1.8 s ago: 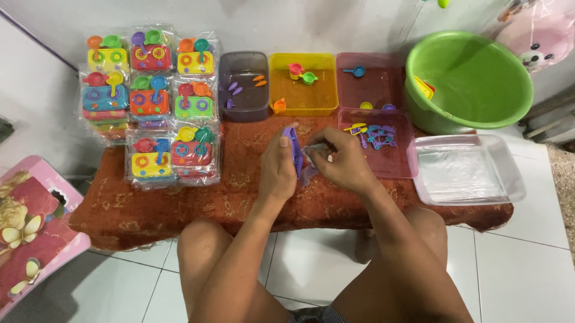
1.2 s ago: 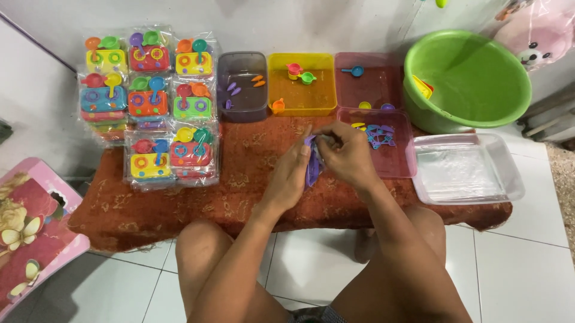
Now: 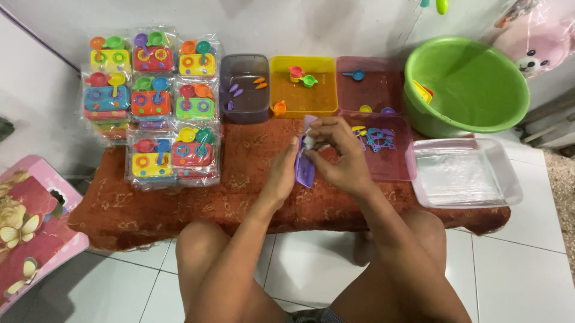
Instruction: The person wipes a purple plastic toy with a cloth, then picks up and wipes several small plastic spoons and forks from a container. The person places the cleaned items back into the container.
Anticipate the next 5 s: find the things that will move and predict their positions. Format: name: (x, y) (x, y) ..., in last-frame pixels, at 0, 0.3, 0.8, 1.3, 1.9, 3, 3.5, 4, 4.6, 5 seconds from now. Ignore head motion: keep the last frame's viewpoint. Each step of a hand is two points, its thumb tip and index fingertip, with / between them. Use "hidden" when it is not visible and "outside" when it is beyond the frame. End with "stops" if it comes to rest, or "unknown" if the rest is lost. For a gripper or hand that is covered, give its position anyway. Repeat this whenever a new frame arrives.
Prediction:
purple toy stove: (305, 166) (305, 169) (298, 162) (287, 148) (286, 143) (273, 143) (274, 131) (288, 138) (272, 145) (264, 147)
purple and gray cloth: (310, 135) (314, 138) (307, 135) (300, 134) (299, 138) (291, 138) (320, 131) (300, 119) (290, 128) (282, 133)
left hand: (298, 138)/(314, 150) (301, 142)/(315, 149) (291, 137)/(311, 154) (272, 134)/(293, 148) (274, 133)/(294, 146) (258, 129)/(287, 137) (249, 119)/(255, 122) (291, 141)/(294, 145) (255, 124)/(275, 114) (238, 125)/(267, 115)
right hand: (305, 150)/(309, 133) (304, 149)/(304, 134) (298, 152)/(296, 139) (300, 157)/(299, 152) (286, 161)/(286, 160) (291, 166)/(287, 166) (351, 121)/(353, 118) (299, 149)/(297, 135) (285, 159)/(283, 125) (284, 169)/(277, 154)

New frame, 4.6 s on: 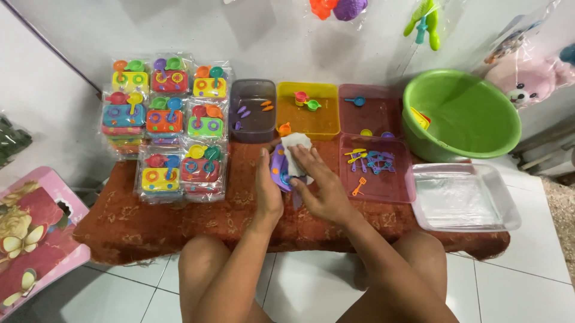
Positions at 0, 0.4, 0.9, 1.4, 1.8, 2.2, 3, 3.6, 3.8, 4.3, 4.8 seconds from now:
purple toy stove: (279, 168) (271, 169) (266, 170) (284, 175) (302, 179) (298, 174) (297, 159) (285, 160) (291, 159) (289, 167) (283, 172)
purple and gray cloth: (296, 153) (289, 157) (290, 163) (286, 159) (293, 150) (302, 147) (308, 153) (298, 149) stops
left hand: (265, 147)/(283, 139) (248, 148)/(275, 140) (237, 146)/(274, 149) (257, 148)/(264, 149) (299, 158)/(301, 146) (300, 159)/(301, 144) (311, 173)/(295, 136) (297, 170)/(292, 148) (301, 168)/(297, 149) (300, 171)/(303, 162) (296, 174)/(299, 170)
right hand: (291, 181)/(291, 149) (289, 190)/(283, 176) (281, 193)/(268, 182) (284, 186)/(271, 172) (306, 164)/(296, 147) (307, 170)/(297, 151) (316, 168)/(305, 151) (303, 177)/(290, 159) (311, 170)/(300, 150) (305, 173)/(291, 154) (300, 175)/(284, 161)

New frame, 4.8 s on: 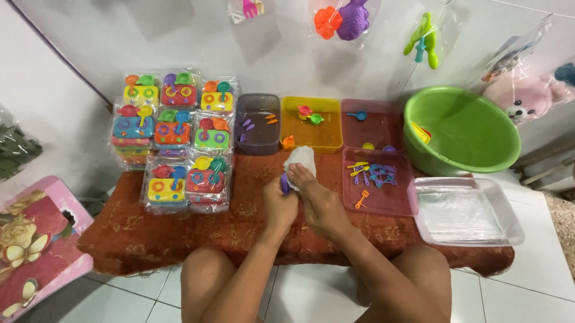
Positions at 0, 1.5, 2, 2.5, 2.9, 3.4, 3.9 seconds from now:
purple toy stove: (285, 184) (305, 191) hidden hidden hidden hidden hidden
purple and gray cloth: (300, 162) (341, 170) (315, 195) (295, 185) (295, 185) (298, 188) (299, 160)
purple toy frying pan: (389, 149) (389, 149) (389, 149) (378, 140) (368, 132) (351, 118) (311, 157)
green toy frying pan: hidden hidden hidden hidden (371, 138) (355, 133) (355, 133)
left hand: (297, 186)/(301, 182) (301, 187)/(290, 169) (300, 181)/(311, 185) (289, 184)/(301, 189) (287, 182)/(298, 190) (280, 176)/(295, 174) (288, 159)/(295, 151)
right hand: (302, 187)/(286, 173) (370, 156)/(362, 154) (366, 148)/(367, 137) (384, 146)/(386, 144) (374, 131)/(379, 135) (361, 124)/(359, 119) (323, 164)/(324, 158)

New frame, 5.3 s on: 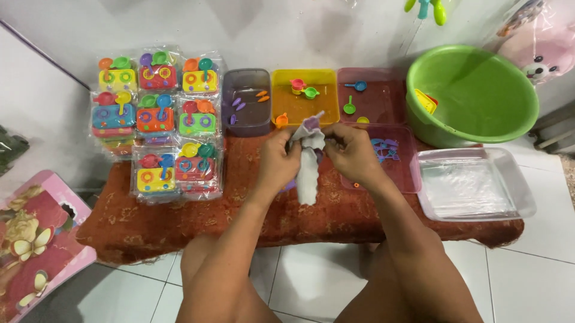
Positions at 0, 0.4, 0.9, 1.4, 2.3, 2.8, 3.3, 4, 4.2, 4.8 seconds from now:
purple and gray cloth: (307, 153) (304, 150) (304, 146) (307, 150) (299, 139) (308, 147) (297, 137) (299, 139) (299, 138) (304, 126)
left hand: (297, 145)/(306, 133) (296, 145)/(304, 135) (293, 146)/(308, 132) (296, 157)/(309, 138) (287, 141)/(297, 125) (298, 147)/(304, 131) (291, 142)/(290, 123) (300, 137)/(298, 127) (292, 137)/(297, 125) (302, 138)/(302, 120)
right hand: (328, 145)/(318, 139) (325, 149)/(315, 142) (312, 153)/(309, 145) (327, 154)/(324, 150) (309, 155)/(307, 148) (328, 145)/(318, 131) (312, 149)/(309, 141) (309, 156)/(312, 154) (310, 154)/(308, 149) (307, 147)/(306, 141)

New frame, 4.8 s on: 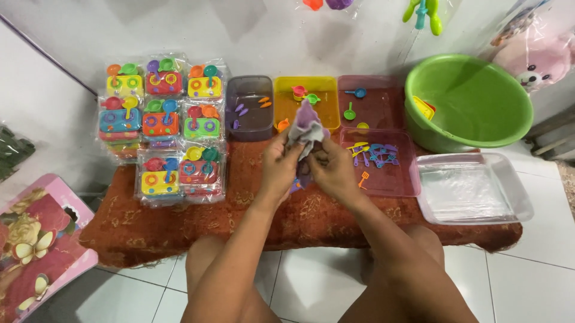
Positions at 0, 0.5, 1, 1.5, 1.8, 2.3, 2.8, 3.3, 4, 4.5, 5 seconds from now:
purple and gray cloth: (306, 130) (307, 146) (294, 146) (301, 143) (304, 153) (316, 153) (330, 153) (325, 151) (252, 134) (244, 137) (232, 138)
purple toy frying pan: hidden hidden (310, 145) (319, 151) (323, 138) hidden hidden hidden (315, 157) (313, 168) (313, 168)
left hand: (304, 142)/(305, 125) (300, 138)/(309, 145) (288, 138)/(298, 145) (291, 137)/(301, 146) (295, 144)/(303, 148) (303, 143)/(310, 139) (320, 151)/(318, 154) (317, 160)/(312, 134) (232, 129)/(239, 126) (224, 134)/(230, 132) (219, 136)/(221, 134)
right hand: (309, 151)/(308, 145) (322, 153)/(320, 132) (311, 159)/(310, 139) (328, 155)/(324, 148) (326, 145)/(326, 134) (331, 139)/(334, 138) (328, 135)/(332, 139) (317, 142)/(328, 142) (322, 152)/(327, 153) (304, 98)/(303, 91) (300, 100)/(304, 102)

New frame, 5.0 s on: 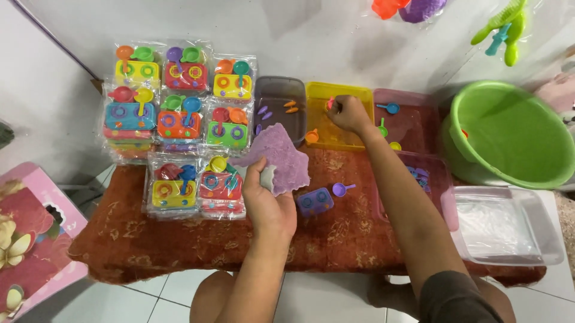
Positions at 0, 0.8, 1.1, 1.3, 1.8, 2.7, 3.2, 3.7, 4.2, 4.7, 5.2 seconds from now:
purple and gray cloth: (275, 160) (307, 158) (349, 170) (350, 174) (365, 181) (360, 187) (374, 180) (380, 175) (372, 184) (361, 179) (373, 175)
pink-red toy pot: (332, 104) (329, 144) hidden hidden hidden hidden (366, 167) (370, 165) (365, 178) (361, 180) (371, 174)
green plastic basin: (508, 137) (508, 137) (508, 137) (508, 137) (508, 137) (508, 137) (527, 132) (522, 130) (533, 139) (564, 149) (564, 149)
left hand: (262, 158)/(261, 153) (259, 156)/(292, 140) (349, 163)/(341, 146) (348, 173)/(338, 149) (362, 176)/(360, 158) (344, 188)/(348, 172) (354, 174)/(366, 159) (365, 172)/(368, 150) (351, 186)/(364, 161) (354, 186)/(359, 163) (371, 182)/(367, 169)
right hand: (333, 111)/(337, 114) (330, 162)/(333, 143) (352, 188)/(351, 170) (378, 161)/(362, 163) (375, 178)/(381, 160) (359, 186)/(359, 175) (524, 139)/(469, 148) (462, 157)/(449, 157) (479, 153)/(456, 162) (360, 186)/(362, 174) (373, 179)/(372, 172)

